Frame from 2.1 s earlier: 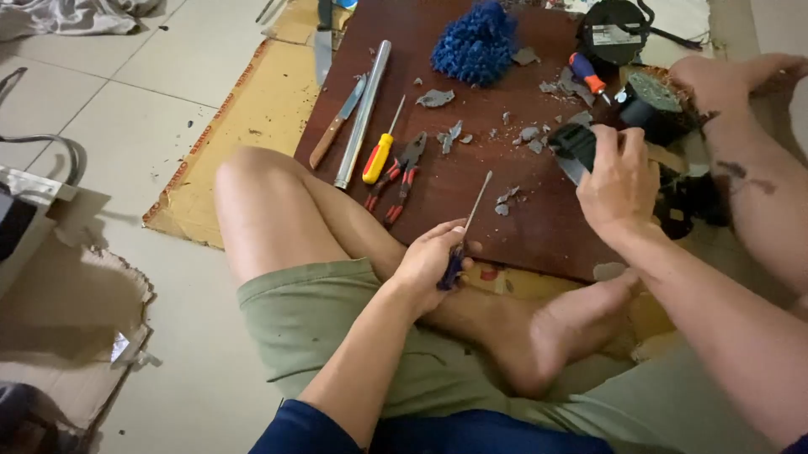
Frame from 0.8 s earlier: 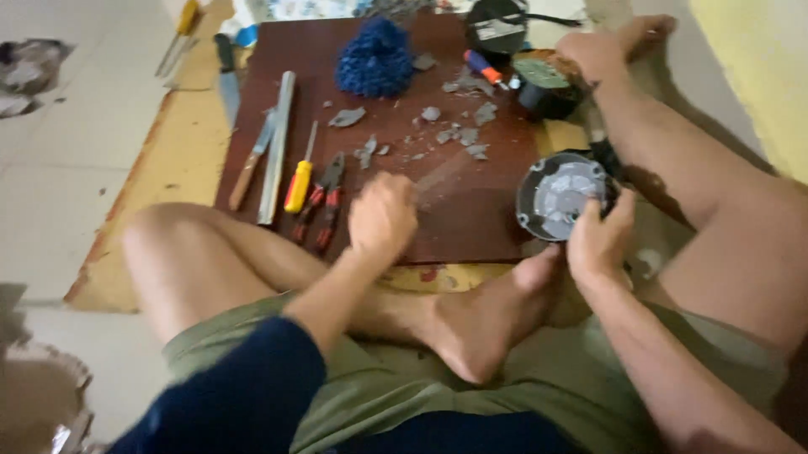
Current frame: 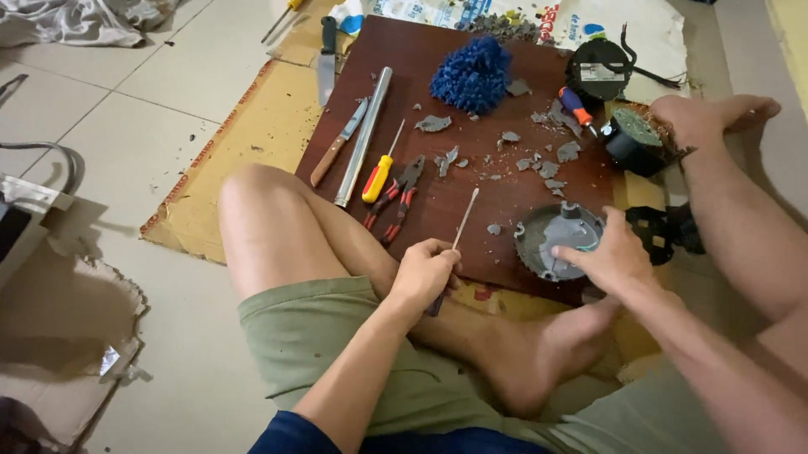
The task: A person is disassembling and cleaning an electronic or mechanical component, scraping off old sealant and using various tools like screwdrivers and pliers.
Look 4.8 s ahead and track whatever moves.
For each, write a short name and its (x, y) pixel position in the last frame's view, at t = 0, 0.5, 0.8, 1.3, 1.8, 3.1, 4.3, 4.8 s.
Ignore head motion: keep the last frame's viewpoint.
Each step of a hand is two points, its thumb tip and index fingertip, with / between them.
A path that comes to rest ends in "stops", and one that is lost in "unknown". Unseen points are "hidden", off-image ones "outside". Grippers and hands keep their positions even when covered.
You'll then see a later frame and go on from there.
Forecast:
blue-handled flathead screwdriver: (453, 250) (453, 247) (452, 245) (452, 244) (452, 244) (502, 274) (508, 281) (497, 292)
round black housing with gray sealant: (561, 242) (559, 240) (555, 233) (543, 253) (544, 270) (558, 247) (551, 276) (552, 275)
left hand: (456, 255)/(458, 256) (456, 251)/(459, 254) (453, 249)/(456, 252) (454, 249)/(456, 251) (457, 247)/(457, 251) (498, 284)/(503, 277) (498, 306)/(511, 299) (479, 296)/(491, 300)
right hand: (555, 248)/(607, 212) (540, 261)/(577, 233) (524, 246)/(564, 230) (530, 291)/(549, 249) (538, 312)/(545, 261) (569, 212)/(574, 217) (543, 229)/(545, 241) (537, 233)/(544, 238)

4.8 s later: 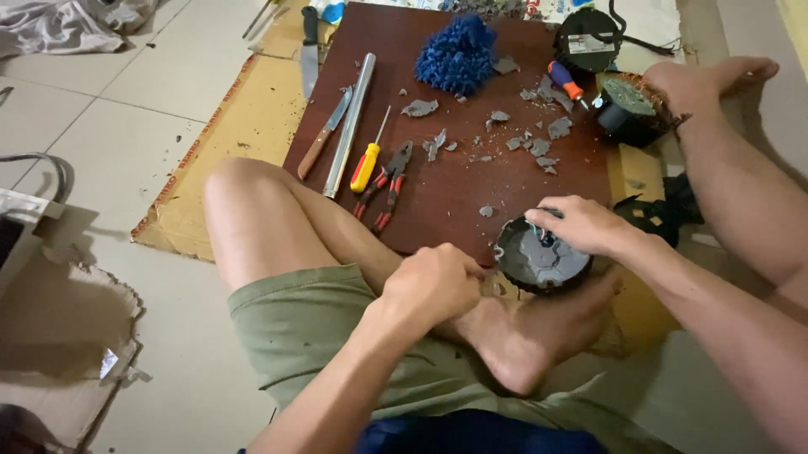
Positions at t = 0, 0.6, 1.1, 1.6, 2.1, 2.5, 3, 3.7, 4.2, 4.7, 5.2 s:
round black housing with gray sealant: (543, 252) (546, 258) (540, 259) (555, 267) (559, 274) (557, 273) (555, 270) (550, 268) stops
left hand: (467, 276)/(481, 281) (480, 281)/(492, 269) (482, 280)/(491, 268) (467, 286)/(480, 275) (472, 291)/(483, 280) (472, 290)/(485, 279) (475, 288)/(486, 275) (468, 285)/(485, 279) stops
right hand: (528, 212)/(537, 217) (536, 213)/(543, 229) (532, 268)/(527, 234) (537, 276)/(540, 244) (558, 296)/(542, 252) (550, 285)/(556, 267) (544, 257)/(551, 238) (604, 84)/(624, 98) (535, 281)/(539, 245) (556, 284)/(542, 266) (551, 284)/(544, 262)

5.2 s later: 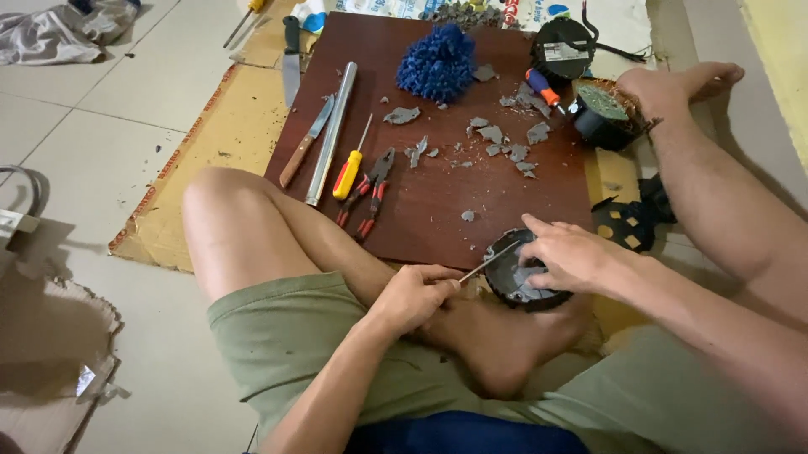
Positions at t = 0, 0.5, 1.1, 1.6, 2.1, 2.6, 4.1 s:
round black housing with gray sealant: (529, 269) (529, 269) (525, 235) (522, 233) (520, 245) (521, 244) (505, 235)
left hand: (453, 287)/(461, 280) (454, 283)/(458, 277) (449, 278)/(456, 274) (446, 278)/(456, 272) (448, 277)/(458, 275) (448, 275)/(457, 272) (445, 303)/(466, 282)
right hand: (532, 285)/(525, 264) (533, 287)/(521, 269) (522, 252)/(525, 232) (523, 249)/(527, 230) (519, 264)/(522, 242) (519, 260)/(518, 240) (519, 197)/(516, 200)

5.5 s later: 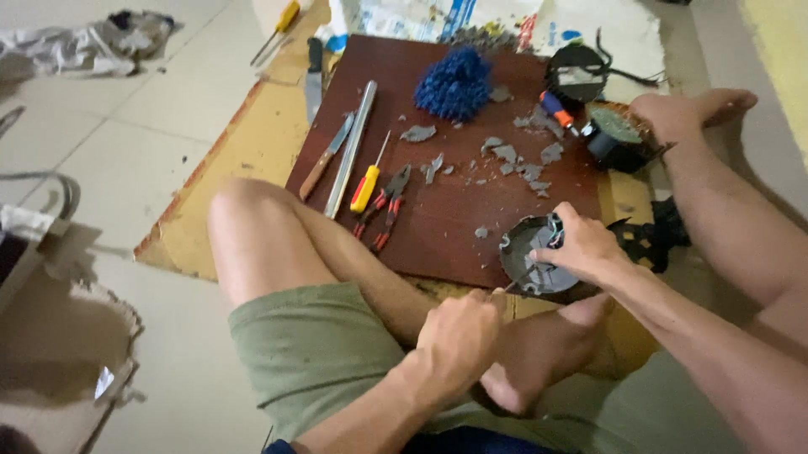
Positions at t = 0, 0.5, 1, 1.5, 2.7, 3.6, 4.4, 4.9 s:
blue-handled flathead screwdriver: (504, 291) (507, 271) (504, 289) (485, 293) (476, 292) stops
left hand: (487, 323)/(495, 306) (488, 296)/(498, 282) (479, 320)/(494, 304) (484, 305)/(497, 283) (470, 303)/(481, 286) stops
right hand: (531, 256)/(559, 223) (546, 250)/(560, 229) (548, 247)/(563, 228) (536, 245)/(564, 218) (550, 262)/(556, 243) (554, 250)/(563, 233) (565, 258)/(548, 242) (565, 254)/(585, 265)

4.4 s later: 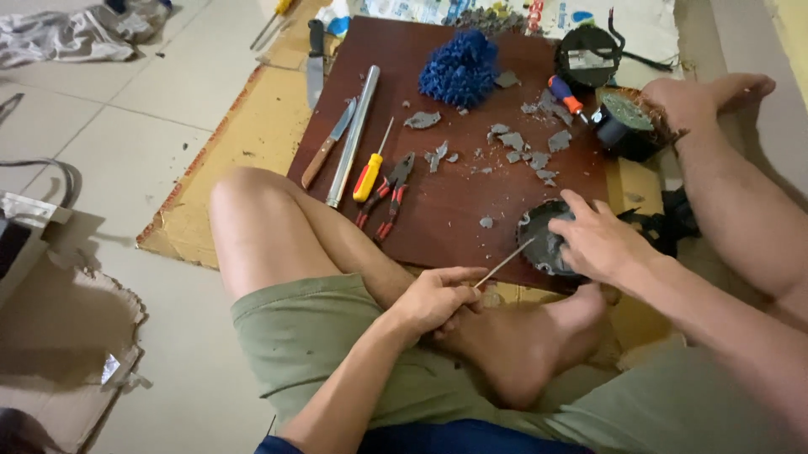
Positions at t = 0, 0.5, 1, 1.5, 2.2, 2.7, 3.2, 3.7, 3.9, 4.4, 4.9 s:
blue-handled flathead screwdriver: (480, 282) (480, 281) (480, 281) (481, 279) (522, 272) (525, 270) (533, 271) (523, 264) (517, 259) (540, 274) (552, 278)
round black housing with gray sealant: (558, 238) (558, 240) (559, 236) (569, 234) (573, 224) (553, 236) (548, 237) (557, 239) (554, 239) (561, 238) (575, 246)
left hand: (474, 296)/(486, 277) (475, 293)/(489, 273) (473, 294)/(483, 276) (477, 296)/(487, 276) (508, 295)/(522, 283) (504, 289)/(514, 289) (516, 313)/(520, 305) (502, 282)/(513, 285) (488, 277)/(510, 269) (540, 284)/(538, 283) (525, 312)/(535, 301)
right hand: (573, 248)/(555, 231) (573, 243)/(594, 255) (556, 111)/(570, 99) (565, 251)/(562, 239) (604, 187)/(617, 204) (574, 195)/(575, 200) (576, 200)/(571, 212) (584, 203)/(579, 212) (578, 202)/(573, 214) (583, 196)/(586, 203) (583, 229)/(616, 189)

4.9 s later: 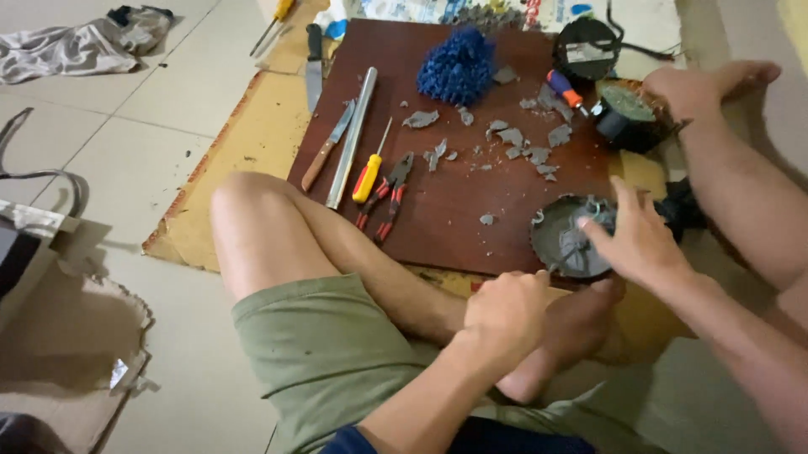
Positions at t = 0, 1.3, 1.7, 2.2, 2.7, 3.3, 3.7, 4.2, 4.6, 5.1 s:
blue-handled flathead screwdriver: (552, 271) (536, 260) (532, 260) (532, 262) (542, 268) (548, 267) (548, 266) (568, 274) (566, 267) (554, 262)
round black housing with gray sealant: (574, 238) (563, 223) (563, 222) (568, 227) (567, 231) (572, 227) (578, 236) (578, 234) (578, 228) (576, 223)
left hand: (525, 306)/(535, 296) (519, 291)/(528, 285) (513, 291)/(531, 276) (510, 295)/(531, 275) (536, 294)/(535, 287) (539, 292)/(539, 289) (525, 286)/(541, 285) (549, 302)/(555, 307) (559, 284)/(552, 280) (539, 287)/(551, 271)
right hand: (583, 221)/(616, 178) (584, 233)/(574, 218) (573, 233)/(590, 221) (599, 119)/(669, 140) (571, 187)/(577, 195) (588, 187)/(590, 204) (593, 193)/(590, 203) (596, 187)/(603, 196) (608, 185)/(602, 210) (585, 226)/(583, 203)

